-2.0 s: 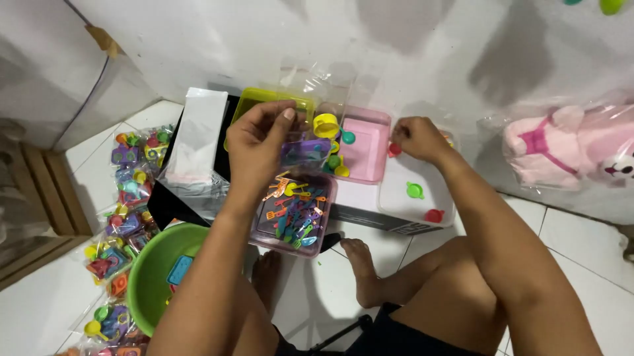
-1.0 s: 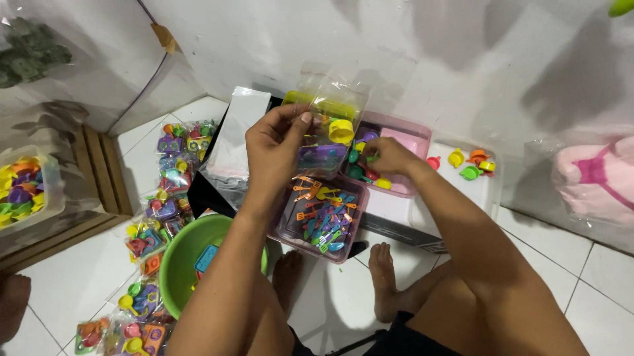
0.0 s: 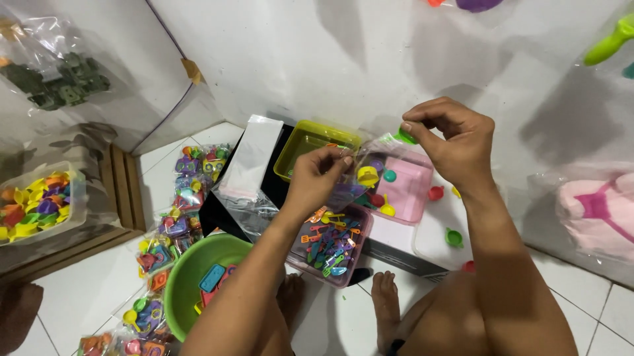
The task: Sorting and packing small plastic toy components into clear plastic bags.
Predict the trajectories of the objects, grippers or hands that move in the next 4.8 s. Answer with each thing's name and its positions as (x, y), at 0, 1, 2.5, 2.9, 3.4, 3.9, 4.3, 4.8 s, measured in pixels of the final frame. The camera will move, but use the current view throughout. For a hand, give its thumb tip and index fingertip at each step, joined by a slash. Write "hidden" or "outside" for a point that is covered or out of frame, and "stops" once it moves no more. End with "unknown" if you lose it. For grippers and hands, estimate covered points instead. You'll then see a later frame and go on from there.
clear plastic bag of toy parts: (363, 168) (359, 165) (348, 176) (345, 177) (340, 178) (338, 176) (334, 173) (332, 169)
green toy frying pan: (405, 136) (372, 148) (345, 143) (345, 151) (337, 156) (331, 160) hidden hidden
left hand: (350, 163)/(352, 156) (345, 149)/(349, 146) (339, 148)/(339, 136) (341, 145)/(341, 144) (331, 140)/(333, 143) (329, 144)/(332, 138) (333, 153)/(337, 131) (340, 158)/(327, 119)
right hand: (402, 125)/(409, 117) (382, 160)/(387, 126) (357, 170)/(358, 149) (355, 174)/(354, 146) (353, 181)/(347, 142) (348, 182)/(342, 148) (346, 168)/(345, 162) (350, 159)/(351, 152)

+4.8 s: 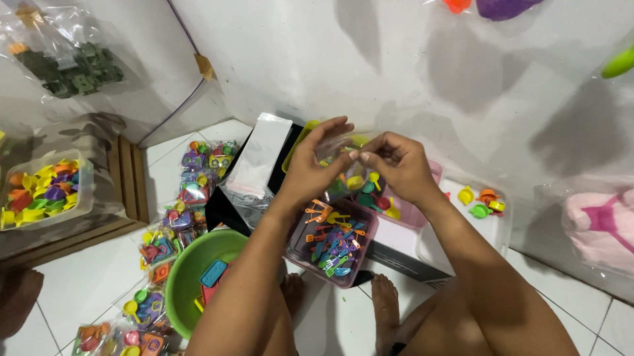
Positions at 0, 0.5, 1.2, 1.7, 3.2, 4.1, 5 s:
clear plastic bag of toy parts: (346, 168) (371, 154) (315, 135) (273, 133) (354, 149) (345, 147) (361, 147)
green toy frying pan: hidden hidden (293, 161) (256, 161) hidden (331, 168) (355, 168)
pair of orange toy carrots: hidden hidden hidden hidden (389, 108) (348, 128) (358, 131)
left hand: (355, 157)/(344, 117) (350, 162)/(354, 155) (292, 132)/(294, 121) (247, 134)/(255, 122) (334, 149)/(343, 144) (330, 137)/(337, 132) (351, 141)/(351, 130)
right hand: (363, 159)/(365, 152) (391, 128)/(402, 133) (343, 182)/(344, 179) (324, 187)/(329, 180) (398, 108)/(396, 113) (369, 123)/(373, 114) (367, 118)/(379, 118)

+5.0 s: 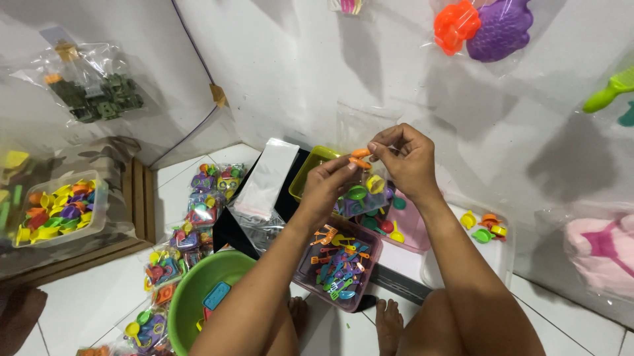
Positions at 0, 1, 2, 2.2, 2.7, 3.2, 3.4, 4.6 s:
clear plastic bag of toy parts: (363, 173) (354, 170) (354, 171) (354, 166) (344, 164) (284, 156) (274, 154) (266, 159)
green toy frying pan: (357, 193) (351, 192) (348, 193) (348, 193) (338, 185) (262, 190) (254, 189) (247, 192)
pair of orange toy carrots: (361, 158) (353, 160) (346, 166) (346, 171) (334, 174) (264, 179) (257, 178) (248, 181)
left hand: (353, 167)/(353, 157) (341, 156)/(347, 150) (336, 151)/(345, 144) (332, 151)/(343, 144) (322, 152)/(329, 144) (258, 156)/(257, 146) (251, 157)/(249, 148) (243, 159)/(244, 151)
right hand: (369, 146)/(380, 146) (359, 155)/(368, 144) (356, 165)/(357, 156) (361, 157)/(365, 149) (352, 158)/(360, 145) (340, 196)/(337, 191) (315, 201)/(311, 200) (325, 192)/(322, 189)

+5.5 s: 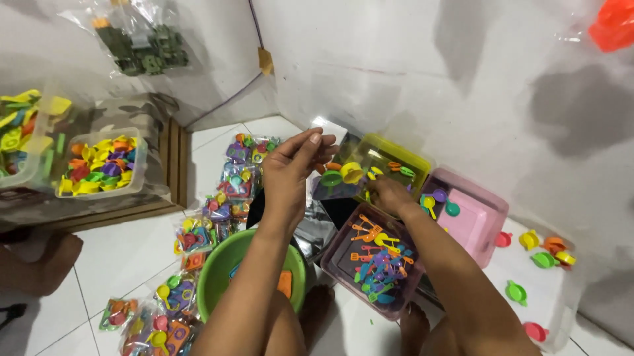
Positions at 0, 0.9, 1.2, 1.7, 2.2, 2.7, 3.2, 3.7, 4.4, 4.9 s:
clear plastic bag of toy parts: (347, 143) (360, 149) (376, 153) (414, 166) (425, 172) (422, 172) (425, 171) (430, 174) (434, 173) (427, 163)
green toy frying pan: (331, 179) (340, 182) (351, 183) (373, 190) (396, 197) (399, 197) (401, 196) (409, 198) (414, 198) (411, 193)
pair of orange toy carrots: (332, 166) (342, 169) (355, 171) hidden hidden hidden hidden hidden hidden hidden
pair of yellow toy vegetables: hidden (389, 171) (423, 138) (542, 94) (489, 130) (485, 127) (480, 133) (481, 127) (462, 147) (435, 171)
left hand: (317, 138)/(319, 129) (332, 140)/(333, 132) (351, 143)/(351, 135) (397, 154)/(396, 147) (415, 161)/(412, 152) (415, 160)/(414, 151) (416, 162)/(418, 152) (418, 159)/(419, 149) (419, 157)/(419, 148) (408, 150)/(412, 144)
right hand: (373, 197)/(370, 195) (391, 176)/(393, 169) (428, 143)/(432, 132) (549, 105)/(566, 98) (502, 136)/(508, 127) (504, 129)/(502, 121) (499, 134)/(497, 125) (482, 144)/(492, 136) (497, 137)/(499, 131) (467, 158)/(489, 104)

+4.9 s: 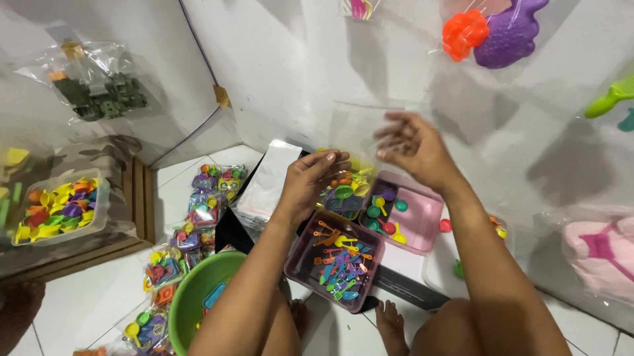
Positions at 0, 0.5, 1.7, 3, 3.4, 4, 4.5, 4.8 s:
clear plastic bag of toy parts: (351, 166) (353, 158) (357, 171) (363, 173) (361, 175) (357, 179) (357, 173) (359, 160)
green toy frying pan: (342, 193) (340, 176) hidden hidden hidden (345, 185) stops
pair of yellow toy vegetables: (359, 172) (360, 158) (345, 168) (351, 164) (347, 163) (345, 161) (354, 166) (355, 169)
left hand: (333, 157)/(338, 152) (356, 187)/(342, 147) (358, 180)/(355, 172) (362, 183)/(357, 178) (361, 173)/(355, 180) (350, 166)/(354, 166) (342, 158)/(354, 156) (347, 157)/(350, 153)
right hand: (379, 158)/(389, 114) (368, 156)/(367, 147) (368, 164)/(367, 154) (362, 164)/(366, 155) (359, 163)/(365, 158) (357, 172)/(361, 163) (361, 154)/(366, 148) (356, 144)/(361, 141)

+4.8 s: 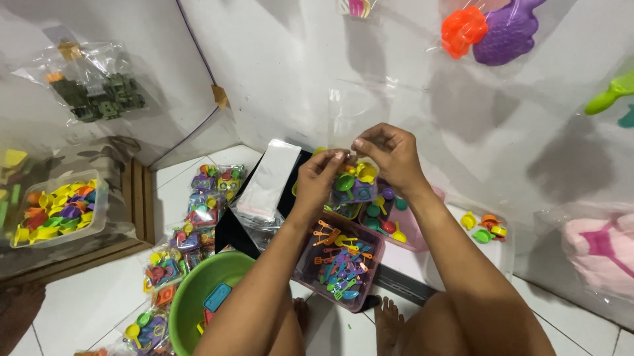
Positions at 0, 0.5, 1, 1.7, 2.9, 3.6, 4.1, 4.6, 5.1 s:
clear plastic bag of toy parts: (357, 158) (333, 168) (292, 167) (292, 167) (302, 171) (309, 167) (304, 174) (305, 170) (311, 164)
green toy frying pan: (344, 183) (325, 189) (278, 192) (281, 195) (289, 200) (297, 205) (293, 211) (293, 211) (302, 201)
pair of orange toy carrots: hidden hidden hidden (279, 184) (287, 188) (295, 192) hidden hidden hidden
pair of yellow toy vegetables: (353, 167) (337, 171) hidden hidden hidden hidden hidden hidden hidden
purple toy utensil set: (346, 263) (346, 263) (346, 263) (346, 263) (332, 234) (383, 178) hidden hidden hidden
left hand: (345, 155)/(348, 152) (319, 154)/(320, 147) (275, 153)/(277, 145) (268, 152)/(270, 146) (283, 155)/(285, 148) (283, 158)/(285, 152) (281, 165)/(282, 160) (281, 165)/(283, 159) (289, 154)/(289, 149)
right hand: (354, 143)/(359, 140) (345, 145)/(348, 142) (339, 225)/(337, 226) (327, 246)/(321, 239) (330, 227)/(333, 224) (401, 169)/(398, 157) (332, 253)/(328, 252) (327, 261)/(319, 253) (321, 253)/(320, 254)

